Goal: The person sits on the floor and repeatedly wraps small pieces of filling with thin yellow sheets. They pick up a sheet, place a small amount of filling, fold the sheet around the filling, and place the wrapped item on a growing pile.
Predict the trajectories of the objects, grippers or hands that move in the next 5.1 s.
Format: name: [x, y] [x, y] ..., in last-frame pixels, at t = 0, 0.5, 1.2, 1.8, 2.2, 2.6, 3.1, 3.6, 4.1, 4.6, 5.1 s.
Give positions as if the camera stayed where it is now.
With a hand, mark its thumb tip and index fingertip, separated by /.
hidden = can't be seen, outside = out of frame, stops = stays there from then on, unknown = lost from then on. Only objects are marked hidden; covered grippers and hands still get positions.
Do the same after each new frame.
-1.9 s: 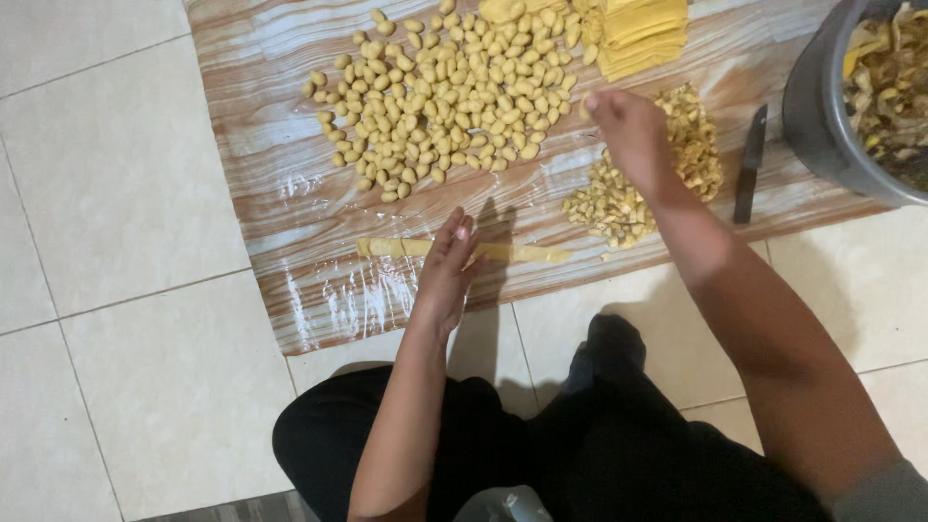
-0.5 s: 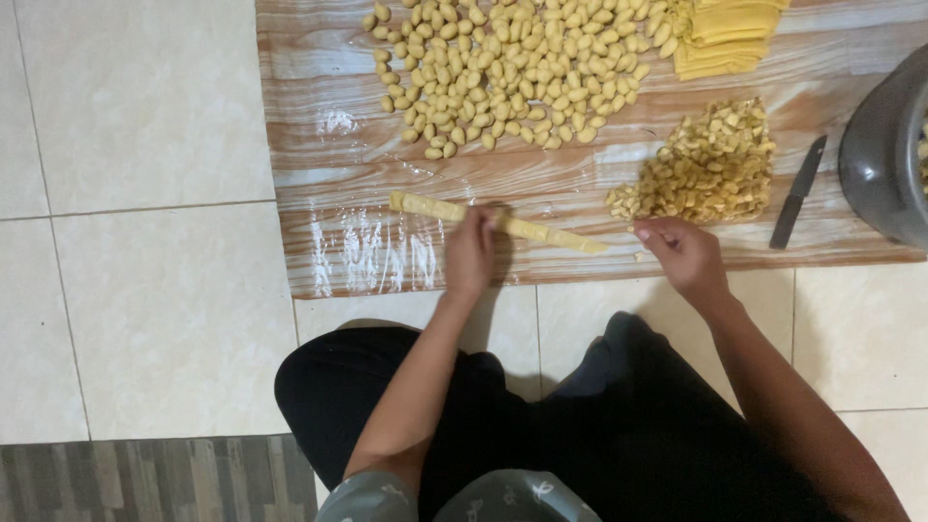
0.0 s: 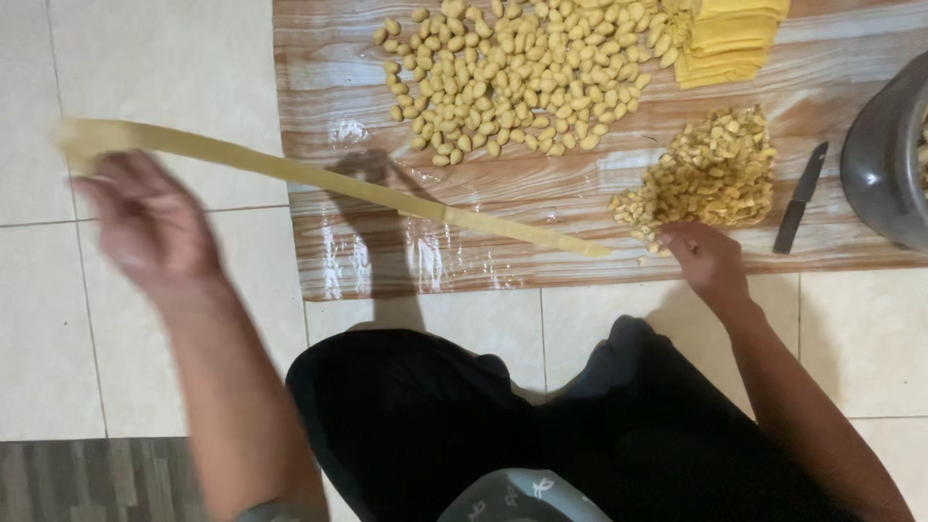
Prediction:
long thin yellow dough strip: [334, 181] [476, 163] [584, 234] [550, 224] [562, 233] [570, 228] [575, 227] [507, 218] [513, 220] [521, 218] [520, 220]
small yellow filling piece: hidden hidden hidden hidden hidden hidden [585, 181] [599, 217] [603, 239] [610, 237] [615, 239]
left hand: [81, 192]/[89, 168] [253, 113]/outside [599, 259]/[583, 210] [633, 253]/[626, 221] [592, 329]/[580, 297] [571, 313]/[560, 289] [596, 245]/[582, 208] [605, 225]/[598, 215] [600, 229]/[591, 209] [618, 246]/[616, 229] [611, 235]/[600, 204]
right hand: [665, 237]/[664, 227] [666, 246]/[664, 238] [628, 247]/[633, 241] [641, 195]/[621, 196] [586, 212]/[572, 201] [623, 173]/[617, 166] [590, 180]/[597, 170] [603, 226]/[616, 187] [604, 248]/[607, 225] [612, 243]/[614, 227] [610, 255]/[614, 227]

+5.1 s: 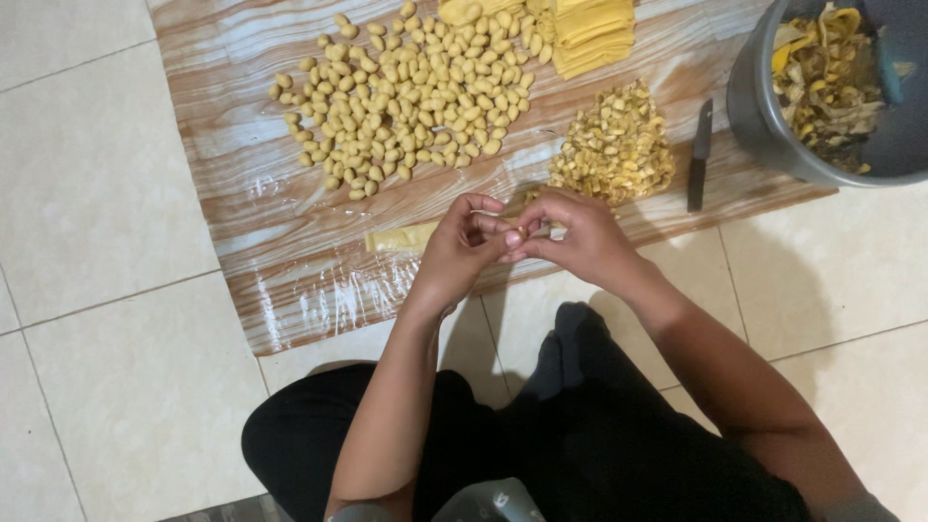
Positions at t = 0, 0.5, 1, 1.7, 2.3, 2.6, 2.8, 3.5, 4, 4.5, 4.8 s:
long thin yellow dough strip: [425, 235] [435, 231] [434, 235] [463, 232] [494, 220] [489, 219] [466, 215] [438, 229] [434, 229] [407, 233] [411, 232]
small yellow filling piece: hidden hidden hidden hidden hidden [511, 189] [496, 214] [488, 255] [500, 239] stops
left hand: [512, 232]/[499, 205] [511, 236]/[517, 228] [513, 229]/[515, 221] [538, 235]/[534, 235] [494, 222]/[484, 219] [512, 228]/[499, 216] [493, 221]/[474, 199] [492, 248]/[485, 242] [498, 247]/[493, 238] [490, 232]/[478, 210] [493, 231]/[490, 224]
right hand: [516, 251]/[513, 224] [525, 238]/[529, 226] [520, 247]/[534, 237] [598, 142]/[600, 131] [606, 131]/[609, 118] [523, 196]/[524, 186] [503, 230]/[502, 215] [498, 253]/[492, 238] [506, 244]/[505, 240] [506, 247]/[493, 225] [507, 250]/[504, 229]

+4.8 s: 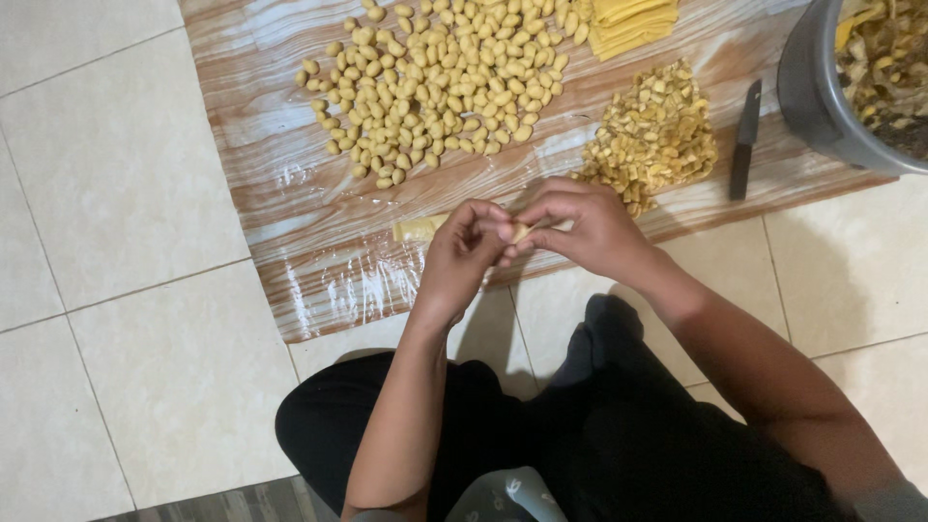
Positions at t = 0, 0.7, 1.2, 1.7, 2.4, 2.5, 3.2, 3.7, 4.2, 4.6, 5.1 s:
long thin yellow dough strip: [426, 228] [486, 220] [493, 222] [472, 228] [478, 223] [480, 220] [489, 221] [478, 221] [451, 227] [516, 227] [526, 193]
small yellow filling piece: hidden hidden hidden [475, 201] [491, 225] [492, 224] [494, 221] [491, 234] [517, 248] hidden hidden
left hand: [510, 227]/[507, 219] [532, 244]/[532, 233] [500, 226]/[493, 222] [475, 207]/[455, 190] [477, 220]/[467, 207] [482, 223]/[469, 207] [493, 231]/[488, 211] [485, 223]/[476, 214] [513, 236]/[515, 225] [528, 236]/[523, 242] [500, 187]/[501, 177]
right hand: [524, 247]/[521, 225] [549, 201]/[542, 192] [625, 133]/[622, 141] [487, 221]/[485, 197] [494, 243]/[485, 212] [492, 245]/[483, 213] [505, 236]/[491, 200] [501, 246]/[491, 215] [522, 253]/[527, 246] [562, 183]/[560, 173] [579, 153]/[581, 145]

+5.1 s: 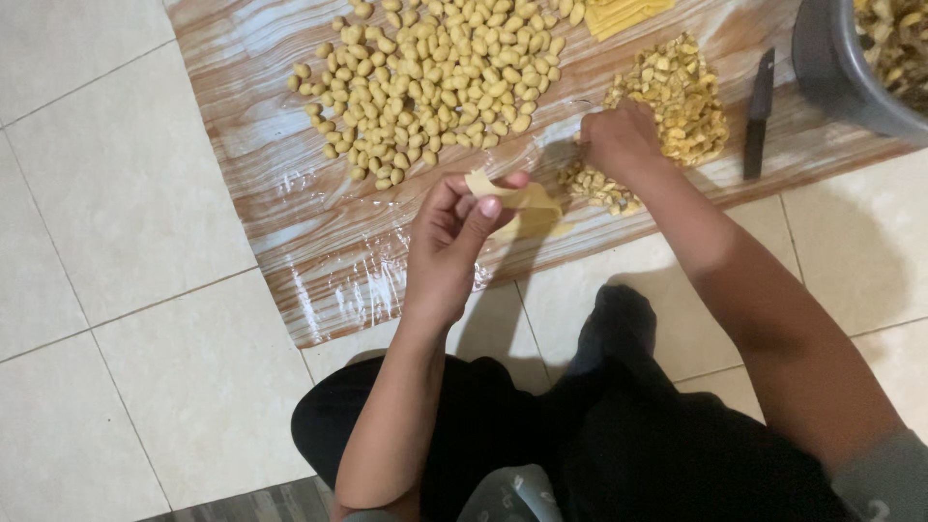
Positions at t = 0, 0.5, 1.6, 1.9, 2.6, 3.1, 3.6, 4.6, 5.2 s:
long thin yellow dough strip: [522, 203] [528, 226] [534, 238] [533, 240] [535, 233] [569, 222] [547, 217] [510, 233] [524, 247]
small yellow filling piece: hidden [550, 188] [530, 213] [526, 215] [532, 254] hidden hidden hidden hidden
small yellow filling piece: hidden hidden hidden hidden hidden hidden hidden [519, 229] [512, 211]
left hand: [495, 198]/[496, 187] [554, 227]/[535, 216] [527, 218]/[529, 202] [519, 211]/[512, 183] [537, 242]/[534, 243] [577, 240]/[574, 230] [543, 229]/[535, 227] [521, 238]/[517, 215] [514, 221]/[520, 207]
right hand: [584, 153]/[586, 145] [567, 168]/[569, 176] [538, 216]/[540, 201] [540, 222]/[526, 191] [540, 257]/[542, 245] [618, 155]/[627, 140] [649, 133]/[658, 127] [521, 252]/[525, 230] [520, 216]/[529, 200]

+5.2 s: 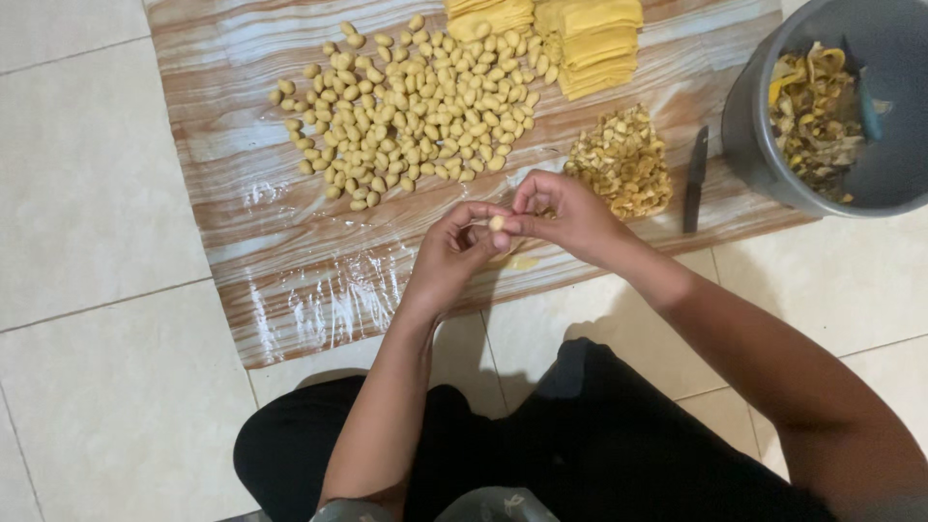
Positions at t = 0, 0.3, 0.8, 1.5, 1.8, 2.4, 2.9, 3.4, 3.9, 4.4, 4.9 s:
long thin yellow dough strip: [508, 257] [500, 256] [516, 255] [516, 244] [514, 238] [506, 232] [510, 244] [512, 249] [519, 251] [522, 260] [521, 246]
small yellow filling piece: hidden hidden hidden hidden hidden [506, 194] [502, 205] [510, 218] [504, 225] [503, 235] hidden
left hand: [500, 231]/[505, 220] [487, 219]/[479, 194] [490, 224]/[493, 222] [518, 240]/[523, 236] [506, 226]/[509, 226] [519, 201]/[501, 193] [505, 210]/[507, 197] [506, 223]/[503, 214] [496, 216]/[486, 199] [501, 231]/[505, 227] [513, 246]/[513, 240]
right hand: [505, 227]/[512, 215] [503, 240]/[484, 209] [504, 237]/[506, 227] [595, 164]/[589, 156] [602, 164]/[597, 161] [522, 202]/[522, 190] [512, 216]/[508, 186] [517, 220]/[518, 210] [514, 229]/[507, 208] [510, 244]/[512, 231] [540, 179]/[538, 176]

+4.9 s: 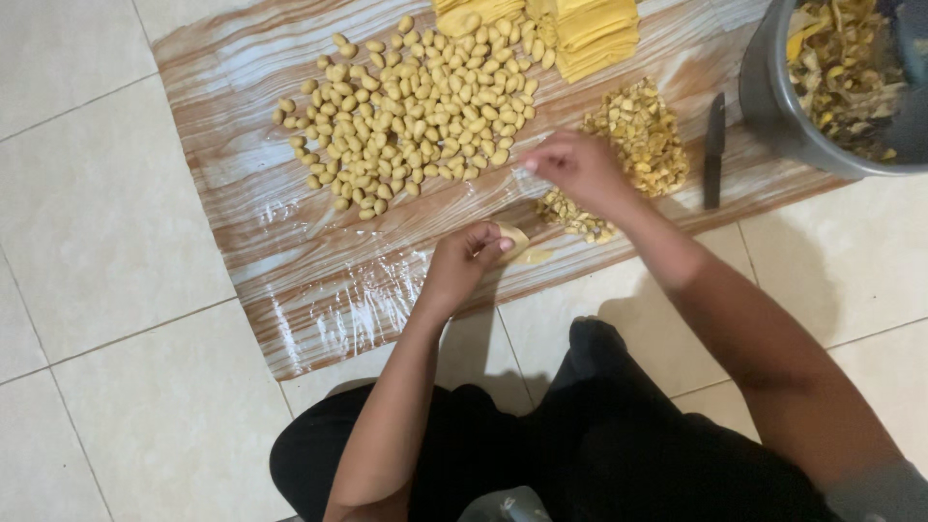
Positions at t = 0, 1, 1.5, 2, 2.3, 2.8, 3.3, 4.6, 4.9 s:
long thin yellow dough strip: [516, 244] [490, 243] [507, 253] [503, 251] [512, 250] [511, 254] [490, 247] [513, 239] [505, 237]
small yellow filling piece: hidden [480, 193] [482, 235] [489, 217] [488, 223] [482, 227] hidden hidden hidden
small yellow filling piece: hidden hidden hidden hidden hidden hidden hidden [496, 218] [504, 236]
left hand: [508, 244]/[509, 238] [485, 208]/[473, 188] [480, 217]/[471, 206] [479, 218]/[473, 197] [478, 217]/[465, 193] [482, 219]/[479, 220] [483, 235]/[485, 237] [503, 233]/[487, 205] [495, 234]/[501, 220]
right hand: [533, 170]/[532, 166] [480, 206]/[488, 182] [489, 240]/[482, 210] [498, 216]/[485, 189] [490, 227]/[489, 209] [485, 234]/[492, 223] [532, 153]/[528, 147] [506, 236]/[510, 208] [503, 257]/[500, 224]

